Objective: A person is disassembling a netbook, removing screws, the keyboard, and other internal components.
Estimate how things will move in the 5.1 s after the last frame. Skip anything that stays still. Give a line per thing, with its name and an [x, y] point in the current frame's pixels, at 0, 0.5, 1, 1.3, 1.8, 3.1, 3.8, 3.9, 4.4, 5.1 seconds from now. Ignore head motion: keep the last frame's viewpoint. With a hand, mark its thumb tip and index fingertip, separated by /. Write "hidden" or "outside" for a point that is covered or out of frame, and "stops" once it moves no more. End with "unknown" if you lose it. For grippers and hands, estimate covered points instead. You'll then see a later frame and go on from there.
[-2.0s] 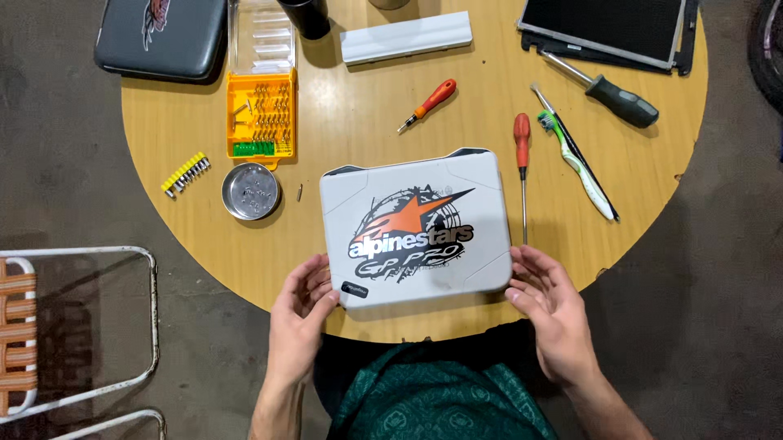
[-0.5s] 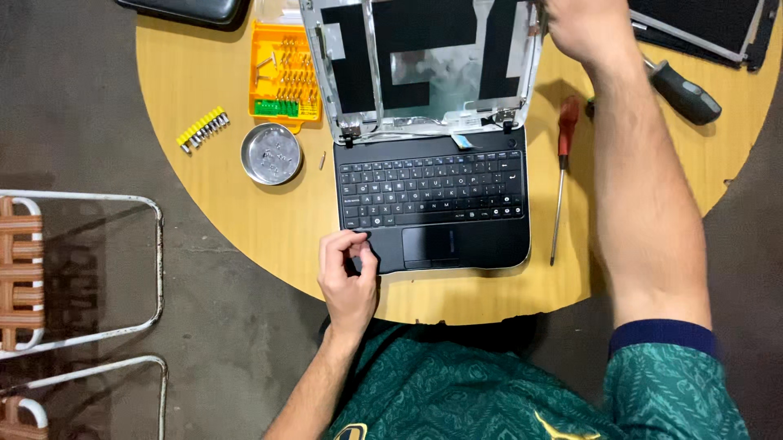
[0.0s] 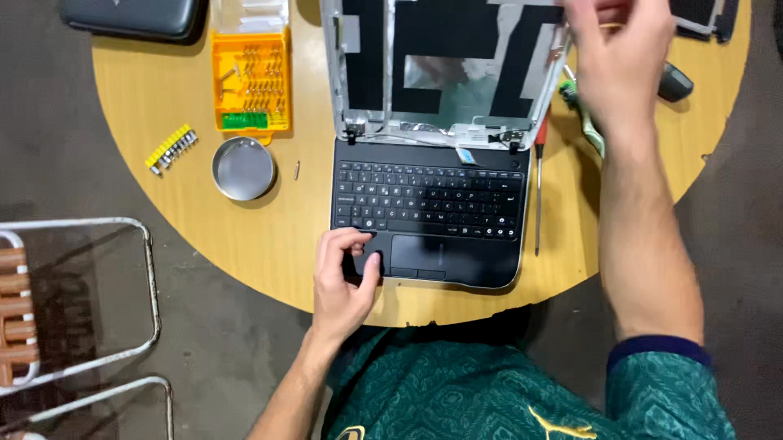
black netbook keyboard with silver back: [427, 200] [437, 198] [431, 208] [436, 258] [436, 265] [438, 244] [418, 240] [418, 240] [367, 270] [349, 273]
left hand: [373, 256]/[368, 239] [395, 187]/[378, 158] [372, 204]/[355, 172] [341, 258]/[339, 266] [326, 257]/[325, 251] [397, 247]/[396, 218] [392, 231]/[391, 220] [393, 234]/[390, 224] [336, 268]/[339, 258] [321, 268]/[327, 260]
right hand: outside/[606, 7] [474, 193]/[492, 167] [497, 228]/[510, 188] [530, 281]/[539, 273] [548, 274]/[562, 265] [510, 323]/[497, 322] [485, 320]/[476, 322] [484, 320]/[474, 320] [431, 346]/[418, 335] [414, 337]/[404, 331]

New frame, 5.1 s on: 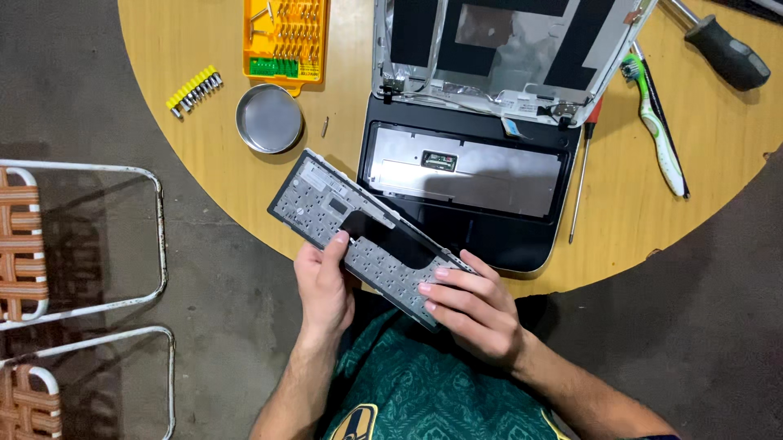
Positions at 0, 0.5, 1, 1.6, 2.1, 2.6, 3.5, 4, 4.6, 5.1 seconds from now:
black netbook keyboard with silver back: [372, 240] [379, 236] [425, 250] [422, 261] [417, 269] [423, 277] [430, 276] [431, 277] [405, 288] [384, 291]
left hand: [340, 233]/[346, 226] [351, 236]/[361, 234] [403, 276]/[404, 262] [407, 268]/[412, 254] [398, 292]/[398, 265] [399, 298]/[395, 259] [406, 299]/[401, 264] [401, 297]/[403, 271] [376, 309]/[367, 307] [350, 310]/[351, 285]
right hand: [437, 313]/[425, 306] [414, 342]/[419, 289] [421, 266]/[434, 244] [452, 250]/[450, 256] [421, 279]/[423, 279] [435, 211]/[447, 166] [455, 211]/[472, 174] [533, 218]/[586, 189] [490, 233]/[524, 193] [359, 248]/[374, 175]

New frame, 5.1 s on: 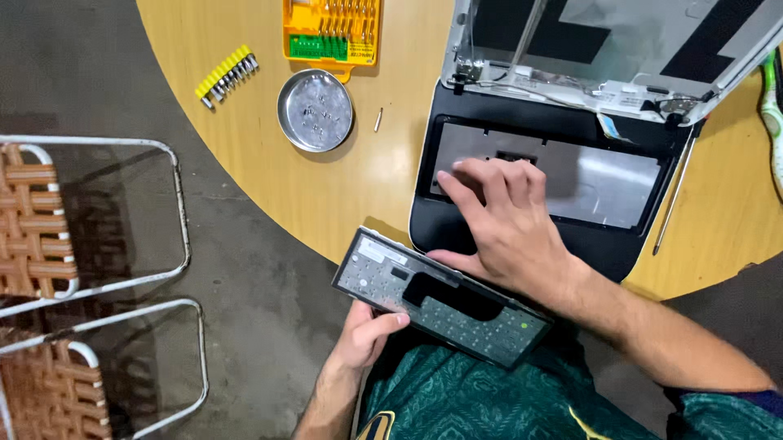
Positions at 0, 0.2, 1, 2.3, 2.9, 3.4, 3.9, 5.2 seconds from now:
black netbook keyboard with silver back: [440, 297] [430, 296] [411, 288] [513, 258] [508, 260] [508, 261] [539, 291] [500, 273]
left hand: [404, 317]/[403, 288] [395, 315]/[393, 299] [374, 306]/[374, 305] [469, 296]/[453, 282] [467, 302]/[450, 282] [462, 286]/[438, 259] [469, 283]/[442, 235] [462, 261]/[454, 242]
right hand: [424, 259]/[446, 179] [411, 254]/[433, 183] [453, 261]/[451, 214] [591, 299]/[596, 278] [591, 297]/[597, 274] [586, 299]/[593, 276] [611, 310]/[625, 300] [587, 322]/[576, 279]

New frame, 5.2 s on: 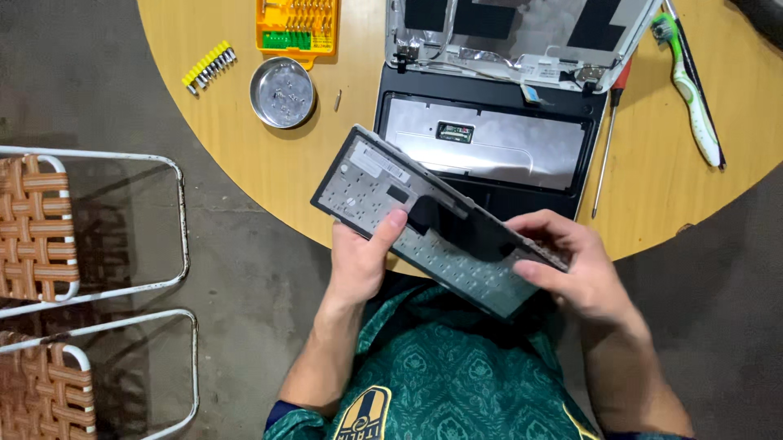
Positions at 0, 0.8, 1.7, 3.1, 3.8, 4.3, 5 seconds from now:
black netbook keyboard with silver back: [438, 224] [436, 236] [434, 244] [323, 165] [298, 123] [340, 167] [707, 105]
left hand: [403, 213]/[398, 199] [393, 219]/[404, 204] [407, 259]/[397, 253] [310, 157]/[299, 139] [268, 107]/[257, 78] [307, 147]/[312, 131] [621, 149]/[623, 128]
right hand: [514, 264]/[508, 229] [492, 248]/[481, 228] [479, 254]/[471, 234] [432, 174]/[449, 122] [450, 226]/[457, 160] [464, 233]/[468, 168] [742, 165]/[723, 167]

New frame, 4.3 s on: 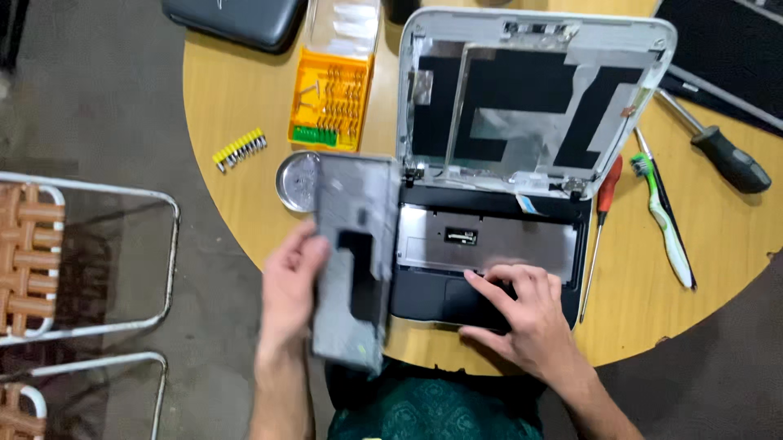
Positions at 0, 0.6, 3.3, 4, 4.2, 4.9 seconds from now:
black netbook keyboard with silver back: [352, 260] [657, 243] outside outside outside outside
left hand: [325, 243]/[330, 224] [607, 279]/[607, 257] [544, 340]/[537, 336] [603, 315]/[617, 318] stops
right hand: [462, 331]/[470, 274] [710, 301]/[694, 298] outside outside outside outside

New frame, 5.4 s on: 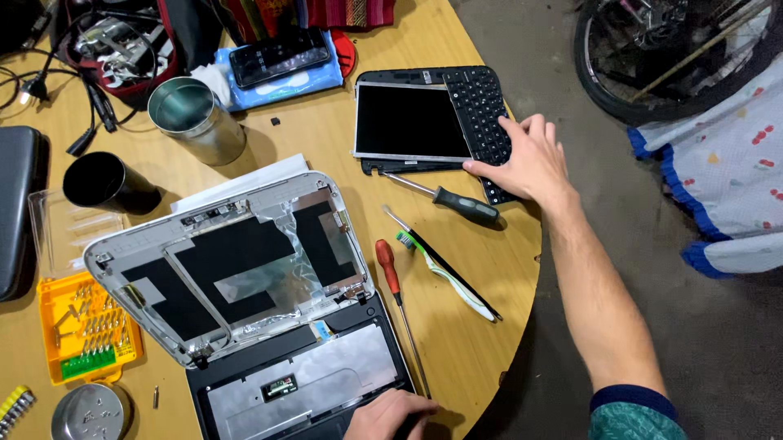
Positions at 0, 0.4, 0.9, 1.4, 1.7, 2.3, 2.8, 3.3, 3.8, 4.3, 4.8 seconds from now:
black netbook keyboard with silver back: [485, 132] [484, 133] [433, 118] [472, 169] [472, 169] [472, 169] [472, 169] [472, 169] [472, 169] hidden hidden
left hand: [429, 406]/[436, 406] [426, 411]/[434, 408] [426, 429]/[434, 424] outside/[256, 427] outside outside/[252, 432] [264, 429]/[259, 408] outside outside/[168, 439] outside/[172, 438] outside/[176, 436]
right hand: [466, 165]/[501, 117] [472, 161]/[503, 115] [429, 158]/[455, 111] [375, 363]/[380, 332] [374, 395]/[373, 377] [375, 398]/[379, 355] outside/[278, 399] [272, 420]/[284, 396] [264, 417]/[288, 395] [266, 411]/[291, 391] [269, 409]/[291, 392]

